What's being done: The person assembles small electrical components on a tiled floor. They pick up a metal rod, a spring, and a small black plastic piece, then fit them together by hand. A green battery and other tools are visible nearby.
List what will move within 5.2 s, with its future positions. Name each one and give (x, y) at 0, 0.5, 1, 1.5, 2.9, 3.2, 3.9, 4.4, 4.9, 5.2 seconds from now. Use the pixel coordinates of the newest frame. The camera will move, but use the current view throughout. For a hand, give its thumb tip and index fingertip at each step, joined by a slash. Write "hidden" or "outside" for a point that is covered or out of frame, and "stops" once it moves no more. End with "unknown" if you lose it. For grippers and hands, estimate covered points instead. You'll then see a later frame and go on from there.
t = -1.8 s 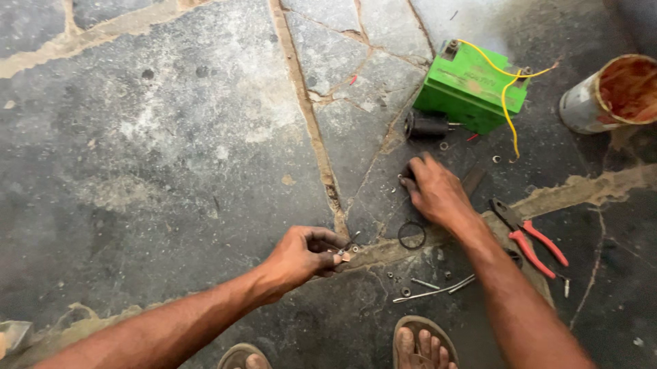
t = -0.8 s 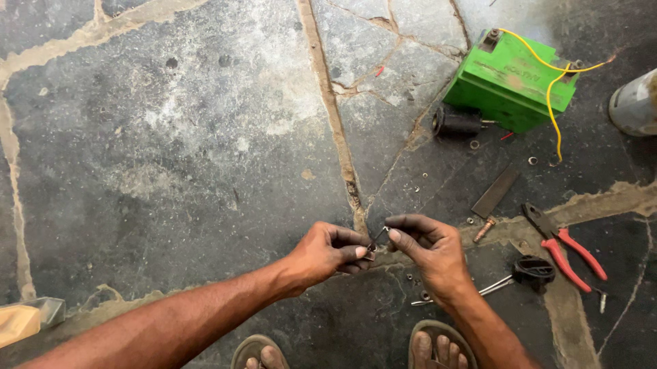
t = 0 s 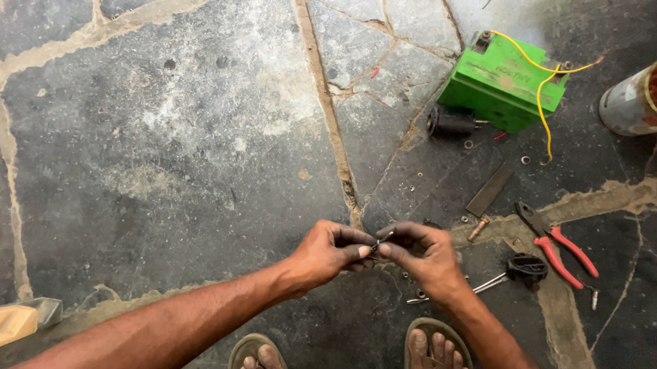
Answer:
thin metal rod with copper contact plate: (378, 244) (378, 245) (376, 248) (375, 253) (352, 258) (360, 258) (379, 259) (382, 256) (386, 254) (383, 266)
small silver metal collar: (376, 247) (375, 249) (374, 251) (372, 254) hidden hidden hidden hidden hidden (381, 265)
left hand: (368, 249)/(377, 247) (369, 246)/(375, 241) (370, 245)/(377, 245) (370, 251)/(373, 249) (344, 254)/(336, 252) (347, 256)/(343, 251) (371, 257)/(362, 253) (374, 253)/(364, 249) (374, 257)/(370, 248) (377, 265)/(384, 260)
right hand: (384, 250)/(381, 236) (378, 256)/(374, 240) (383, 249)/(378, 240) (381, 252)/(376, 246) (414, 202)/(418, 185) (412, 203)/(412, 196) (391, 271)/(390, 258) stops

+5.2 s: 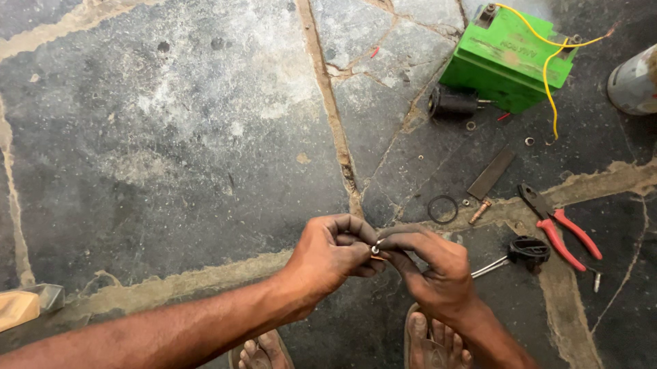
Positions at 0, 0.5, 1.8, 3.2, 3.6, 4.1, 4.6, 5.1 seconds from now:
thin metal rod with copper contact plate: (377, 250) (376, 249) (357, 248) (378, 235) (380, 234) (381, 235) (382, 233) (382, 243)
small silver metal collar: (375, 249) hidden hidden (373, 238) (378, 234) (379, 238) (379, 242) (379, 245)
left hand: (370, 249)/(377, 243) (369, 247)/(376, 246) (350, 249)/(355, 246) (365, 229)/(374, 229) (370, 228)/(383, 228) (375, 234)/(384, 230) (375, 232)/(384, 231) (375, 241)/(383, 239)
right hand: (386, 253)/(384, 242) (384, 255)/(384, 238) (399, 235)/(386, 214) (394, 241)/(390, 233) (388, 239)/(390, 229) (387, 242)/(389, 230) (391, 237)/(383, 229) (388, 242)/(380, 235)

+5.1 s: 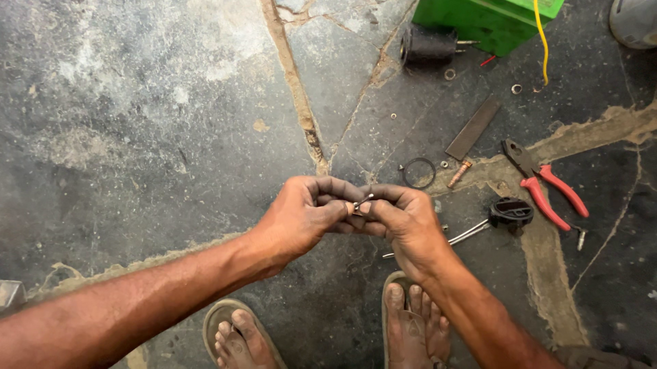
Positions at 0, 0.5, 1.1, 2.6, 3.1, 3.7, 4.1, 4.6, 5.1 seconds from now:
thin metal rod with copper contact plate: (359, 205) (356, 211) (341, 200) (358, 202) (360, 206) (356, 222) (359, 221) (359, 209) (358, 207)
left hand: (351, 203)/(359, 201) (346, 210)/(357, 204) (329, 198)/(338, 197) (347, 204)/(356, 200) (349, 202)/(358, 198) (347, 218)/(358, 216) (350, 217)/(361, 214) (358, 217)/(368, 204) (354, 218)/(365, 186)
right hand: (366, 203)/(357, 197) (363, 208)/(355, 206) (368, 203)/(369, 185) (364, 213)/(366, 203) (367, 208)/(372, 197) (366, 220)/(364, 219) (369, 217)/(362, 214) (374, 210)/(370, 206) (370, 215)/(368, 200)

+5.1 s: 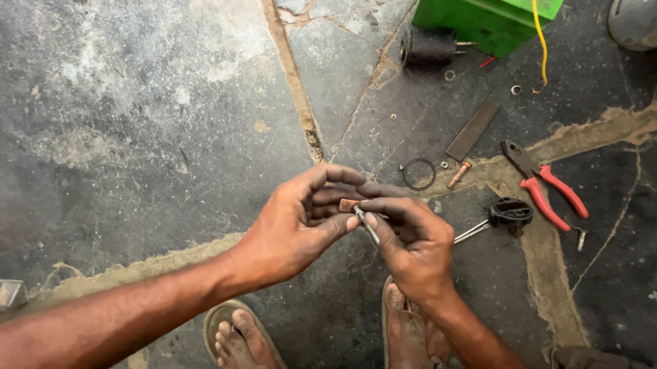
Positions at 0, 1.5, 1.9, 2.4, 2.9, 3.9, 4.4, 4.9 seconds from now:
thin metal rod with copper contact plate: (356, 210) (367, 206) (364, 207) (359, 207) (360, 210) (365, 220) (364, 208) (363, 212)
left hand: (352, 221)/(363, 189) (353, 203)/(363, 205) (350, 204)/(361, 204) (346, 206)/(357, 201) (350, 211)/(357, 205) (352, 220)/(362, 214) (352, 209)/(362, 205) (353, 212)/(363, 207)
right hand: (368, 218)/(366, 203) (380, 212)/(383, 204) (389, 211)/(397, 211) (377, 209)/(362, 207) (368, 213)/(357, 211) (366, 218)/(357, 214) (376, 209)/(362, 215) (373, 210)/(360, 215)

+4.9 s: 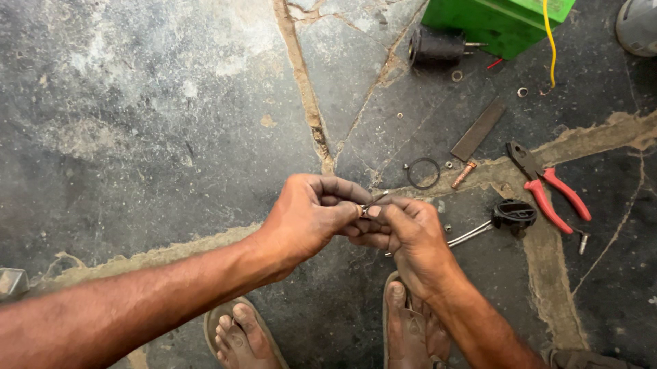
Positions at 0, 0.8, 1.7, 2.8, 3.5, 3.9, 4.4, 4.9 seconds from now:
thin metal rod with copper contact plate: (368, 208) (359, 212) (355, 205) (359, 230) (361, 228) (358, 221) (350, 225) (348, 209)
small silver metal collar: hidden hidden (354, 208) hidden hidden hidden hidden (333, 7)
left hand: (359, 207)/(368, 203) (352, 212)/(363, 208) (345, 204)/(353, 200) (347, 223)/(358, 222) (350, 225)/(358, 225) (347, 218)/(356, 215) (342, 216)/(350, 218) (339, 209)/(351, 207)
right hand: (378, 206)/(365, 211) (368, 210)/(357, 216) (369, 212)/(369, 205) (369, 240)/(368, 229) (369, 239)/(366, 229) (363, 234)/(362, 220) (359, 222)/(357, 214) (359, 213)/(354, 203)

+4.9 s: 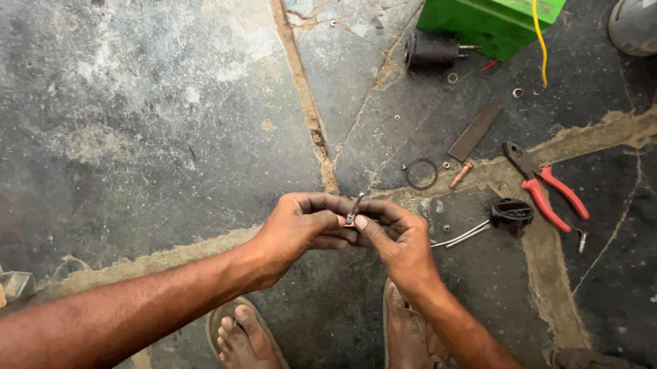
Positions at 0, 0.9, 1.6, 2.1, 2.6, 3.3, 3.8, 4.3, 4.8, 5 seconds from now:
thin metal rod with copper contact plate: (351, 216) (349, 228) (350, 228) (338, 220) (337, 167) (344, 177) (365, 189) (366, 193) stops
small silver metal collar: (333, 23) (333, 23) (333, 23) (333, 23) (342, 83) (355, 169) (379, 178) (384, 177) (370, 189) (366, 192)
left hand: (341, 216)/(354, 214) (343, 222)/(349, 221) (343, 225)/(340, 222) (328, 215)/(323, 212) (327, 166)/(313, 164) (332, 172)/(312, 170) (353, 185)/(332, 180) (356, 188)/(335, 183) (357, 190)/(338, 189) (354, 193)/(336, 191)
right hand: (361, 220)/(357, 210) (359, 226)/(351, 218) (359, 225)/(350, 222) (351, 208)/(343, 202) (370, 42)/(345, 24) (366, 176)/(366, 155) (385, 184)/(379, 165) (386, 185)/(383, 171) (376, 194)/(375, 181) (370, 201)/(368, 188)

